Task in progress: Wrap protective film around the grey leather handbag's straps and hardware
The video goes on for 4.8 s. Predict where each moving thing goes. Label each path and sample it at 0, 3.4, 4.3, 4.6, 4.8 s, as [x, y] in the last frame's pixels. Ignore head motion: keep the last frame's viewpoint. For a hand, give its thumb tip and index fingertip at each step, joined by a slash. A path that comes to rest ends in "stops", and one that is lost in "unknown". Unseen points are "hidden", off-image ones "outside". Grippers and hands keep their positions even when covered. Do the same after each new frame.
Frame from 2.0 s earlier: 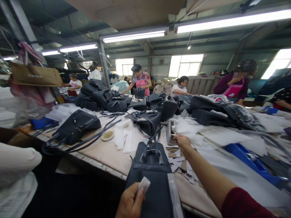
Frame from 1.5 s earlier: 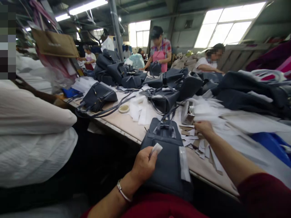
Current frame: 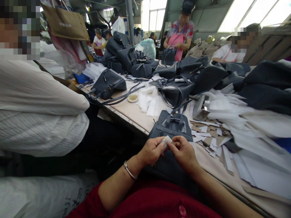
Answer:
narrow white protective film strip: [166, 141] [161, 140] stops
left hand: [168, 144]/[171, 146] [155, 149]/[156, 151] [154, 153]/[156, 146] [154, 150]/[157, 150] [154, 150]/[158, 149]

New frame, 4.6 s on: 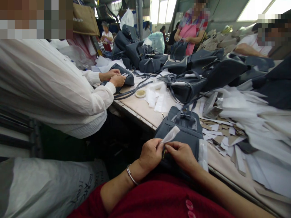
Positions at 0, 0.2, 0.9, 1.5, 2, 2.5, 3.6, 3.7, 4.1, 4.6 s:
grey leather handbag: [181, 140] [181, 140] [181, 140] [186, 146] [178, 142] [180, 137] [188, 135] [190, 134] [193, 130] [181, 147]
narrow white protective film strip: [170, 136] [168, 136] [166, 137] [166, 131] [157, 137] [160, 135] [165, 135] [166, 134] [163, 139] [159, 144]
left hand: [162, 144]/[165, 144] [162, 143]/[166, 143] [162, 138]/[160, 148] [168, 131]/[167, 130] [180, 108]/[179, 110] [197, 103]/[193, 107] [193, 120]/[186, 127] [190, 119]/[184, 126] [180, 111]/[178, 112] [178, 103]/[191, 117]
right hand: [166, 146]/[164, 149] [164, 145]/[166, 148] [165, 149]/[161, 152] [202, 119]/[202, 118] [195, 110]/[198, 111] [196, 106]/[197, 105] [248, 61]/[245, 62] [274, 42]/[272, 42] outside [196, 100]/[185, 99]

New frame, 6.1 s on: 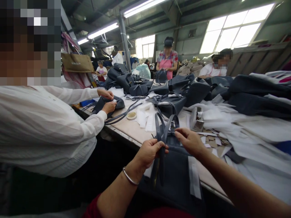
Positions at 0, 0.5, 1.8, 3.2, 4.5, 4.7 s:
grey leather handbag: [174, 170] [172, 173] [174, 169] [167, 164] [164, 157] [165, 157]
narrow white protective film strip: [149, 169] [149, 170] [153, 153] [149, 161] stops
left hand: [167, 142]/[165, 146] [168, 145]/[167, 148] [173, 161]/[168, 166] [145, 127]/[145, 129] [134, 120]/[131, 122] [135, 117]/[133, 118]
right hand: [173, 132]/[173, 133] [168, 146]/[169, 155] [173, 139]/[175, 144] [168, 145]/[174, 155] stops

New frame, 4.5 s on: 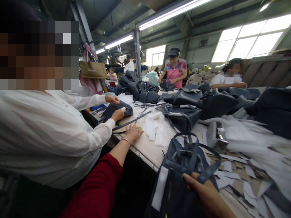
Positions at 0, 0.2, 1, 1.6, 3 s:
grey leather handbag: [182, 188] [183, 189] [184, 194] [186, 195] [197, 207]
narrow white protective film strip: [160, 188] [161, 188] [162, 190] [161, 191] [167, 181]
white protective film sheet: hidden hidden [152, 126] [152, 122] [166, 213]
left hand: [143, 131]/[140, 132] [145, 128]/[143, 128] [157, 138]/[155, 140] [151, 130]/[152, 133] [173, 192]/[170, 193]
right hand: [185, 173]/[192, 188] [187, 174]/[195, 189] [190, 176]/[197, 190] [189, 179]/[197, 194] [204, 173]/[205, 178]

